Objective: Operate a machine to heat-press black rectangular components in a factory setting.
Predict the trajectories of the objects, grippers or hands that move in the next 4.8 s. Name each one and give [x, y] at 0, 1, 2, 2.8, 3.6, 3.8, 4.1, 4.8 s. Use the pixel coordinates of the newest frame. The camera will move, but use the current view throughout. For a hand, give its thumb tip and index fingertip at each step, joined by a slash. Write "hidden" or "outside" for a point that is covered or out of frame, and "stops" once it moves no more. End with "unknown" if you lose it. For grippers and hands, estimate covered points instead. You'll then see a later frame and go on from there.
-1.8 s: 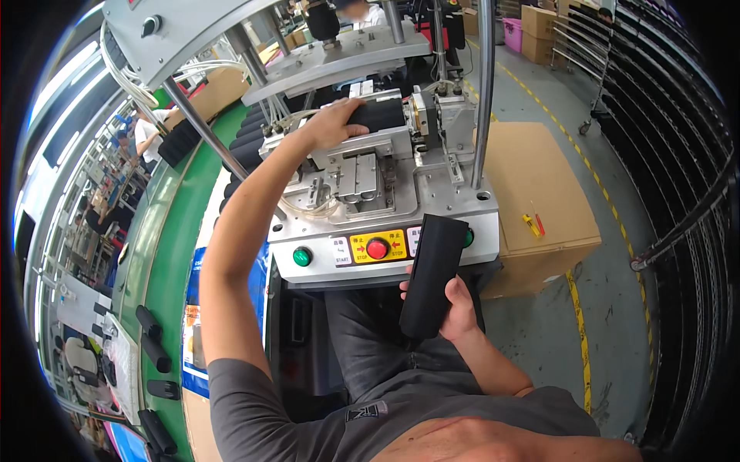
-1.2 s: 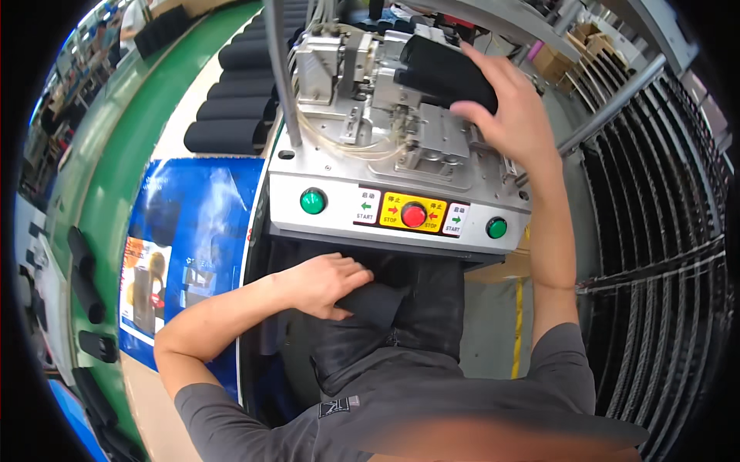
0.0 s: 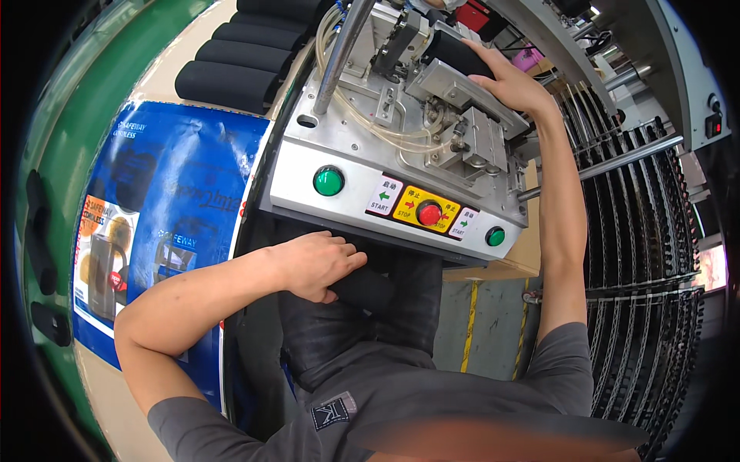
black fabric-covered sleeve: [356, 286] [358, 286] [312, 238] [310, 211] [305, 219] stops
black fabric-covered sleeve: [460, 55] [464, 56] [492, 79] hidden hidden hidden hidden hidden
left hand: [327, 293]/[353, 261] [330, 292]/[354, 263] [297, 256]/[310, 213] [297, 216]/[305, 188] [300, 219]/[309, 209] [303, 220]/[313, 214] [305, 225]/[318, 225] [305, 222]/[322, 211]
right hand: [475, 80]/[467, 44] [474, 80]/[468, 57] [457, 244]/[464, 237] [331, 277]/[328, 269] [340, 270]/[329, 262] [356, 264]/[343, 258] [347, 253]/[336, 257] [352, 252]/[345, 255]

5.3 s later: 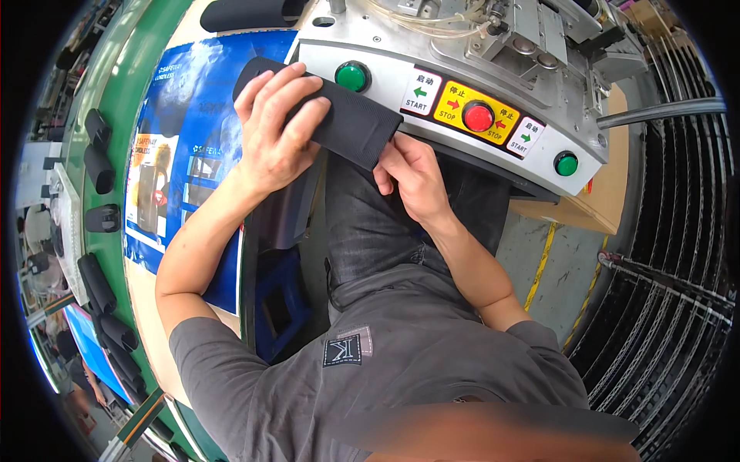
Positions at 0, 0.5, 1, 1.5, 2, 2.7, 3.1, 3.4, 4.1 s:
black fabric-covered sleeve: [321, 113] [313, 128] [312, 128] [314, 116] hidden hidden hidden hidden hidden
red-handled pick tool: [591, 185] [591, 185] [588, 178] [625, 210] [410, 182] [407, 169] [410, 176] [406, 171] [404, 178]
left hand: [323, 119]/[332, 104] [319, 135]/[304, 92] [315, 133]/[293, 87] [334, 116]/[326, 82] unknown
right hand: [380, 156]/[371, 163] [522, 220]/[515, 213] [592, 171]/[591, 175] [634, 203]/[629, 201] [407, 187]/[401, 180] [403, 175]/[398, 173] [401, 181]/[399, 176] [397, 179]/[399, 177] [392, 182]/[393, 184]

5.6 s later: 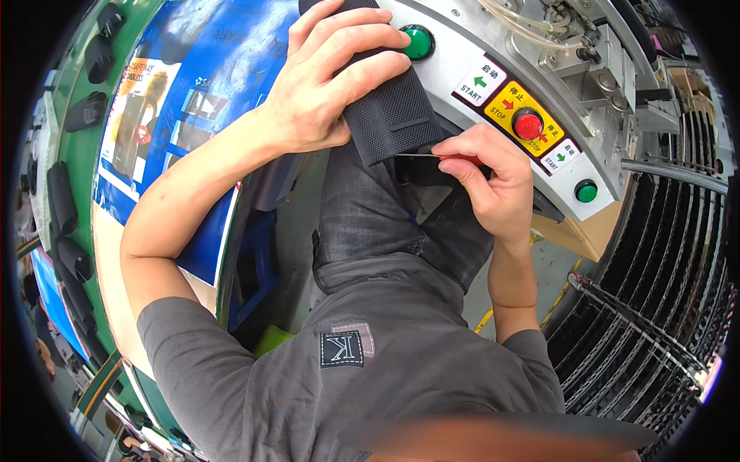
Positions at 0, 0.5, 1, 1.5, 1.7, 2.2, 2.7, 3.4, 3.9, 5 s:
black fabric-covered sleeve: hidden hidden hidden [323, 1] [311, 2] hidden outside outside stops
black fabric-covered sleeve: [110, 20] [110, 20] [110, 20] [110, 20] [110, 20] [110, 20] [110, 20] hidden hidden [415, 127]
red-handled pick tool: [444, 156] [431, 154] [434, 153] [463, 162] [449, 170] [566, 222] [593, 258] [600, 214] hidden hidden
right hand: [445, 165]/[438, 156] [428, 161]/[426, 157] [425, 156]/[422, 159] [468, 168]/[449, 167] [457, 171]/[440, 171] [571, 234]/[566, 224] [605, 263]/[610, 249] [605, 208]/[606, 208] [612, 225]/[616, 221] [412, 192]/[423, 116]

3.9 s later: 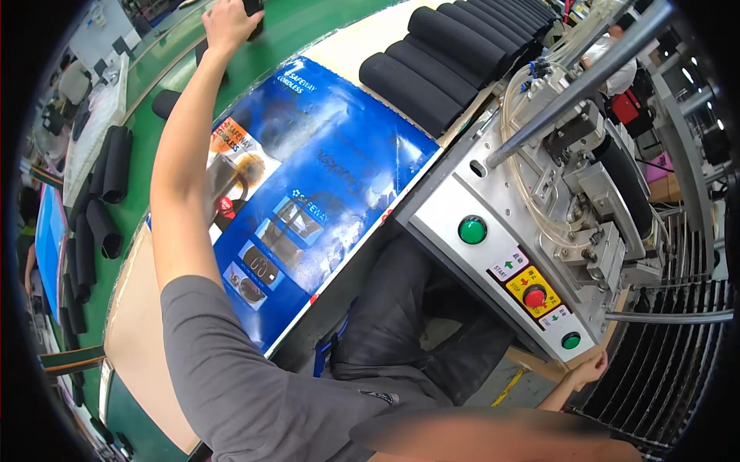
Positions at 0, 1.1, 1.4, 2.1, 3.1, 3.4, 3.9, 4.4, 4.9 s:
black fabric-covered sleeve: [627, 182] [627, 182] [627, 182] [630, 191] [430, 338] [437, 333] [434, 335] [434, 337] [436, 331]
black fabric-covered sleeve: [247, 16] [461, 298] [457, 271] [565, 358] [630, 199] [638, 190] [619, 163] [613, 154] [610, 152]
left hand: [243, 20]/[240, 5] [447, 306]/[458, 270] [441, 291]/[453, 254] [620, 196]/[620, 182] [405, 326]/[441, 310] [407, 324]/[441, 304] [402, 326]/[433, 307] stops
right hand: [598, 353]/[602, 349] [443, 336]/[462, 282] [440, 307]/[463, 254] [542, 369]/[563, 319] [623, 227]/[648, 186] [637, 216]/[647, 170] [623, 188]/[624, 148] [624, 175]/[625, 139] [614, 178]/[616, 139]

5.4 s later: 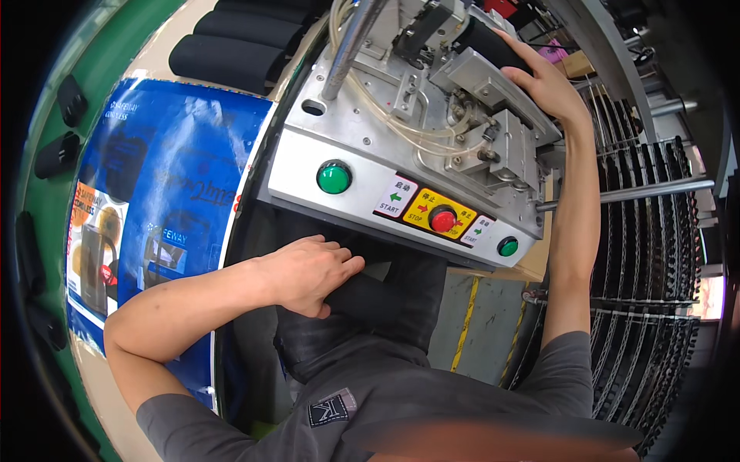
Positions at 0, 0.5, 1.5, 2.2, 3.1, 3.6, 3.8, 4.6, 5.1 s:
black fabric-covered sleeve: [358, 296] [362, 294] [320, 231] [311, 205] outside [242, 4] stops
black fabric-covered sleeve: [495, 49] [508, 49] hidden hidden hidden hidden hidden [580, 106] [514, 66]
black fabric-covered sleeve: [71, 99] [71, 99] [71, 99] [71, 99] [71, 99] [71, 99] [65, 112] [620, 442] [498, 278]
left hand: [320, 305]/[346, 268] [320, 300]/[345, 264] [292, 232]/[314, 198] [295, 223]/[297, 176] [237, 14]/outside [169, 22]/outside [95, 80]/[83, 76] unknown
right hand: [506, 67]/[499, 32] [505, 67]/[501, 42] [471, 251]/[473, 234] [378, 233]/[362, 229] [339, 262]/[337, 254] [345, 263]/[341, 253] [345, 263]/[340, 253] [384, 323]/[381, 224] [520, 301]/[469, 249]

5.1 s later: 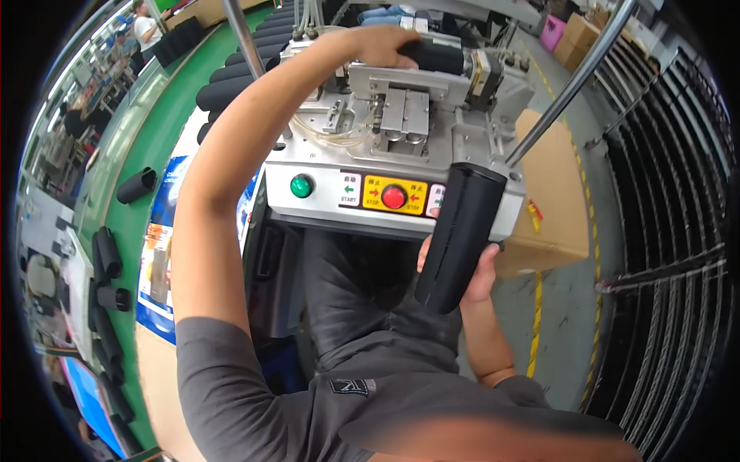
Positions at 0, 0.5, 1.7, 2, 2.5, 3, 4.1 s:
black fabric-covered sleeve: [425, 55] [370, 212] [361, 287] [358, 284] [320, 237] [315, 235] [241, 155]
black fabric-covered sleeve: [460, 238] [474, 101] [396, 51] [391, 51] hidden hidden hidden
left hand: [415, 63]/[422, 39] [331, 216]/[360, 170] [330, 289]/[347, 260] [329, 282]/[353, 253] [297, 258]/[307, 220] [294, 253]/[299, 217] [226, 175]/[222, 140]
right hand: [489, 257]/[430, 219] [481, 144]/[497, 83] [428, 61]/[419, 41] [416, 54]/[410, 39] [490, 191]/[502, 168] [493, 197]/[502, 167] [377, 277]/[377, 271]

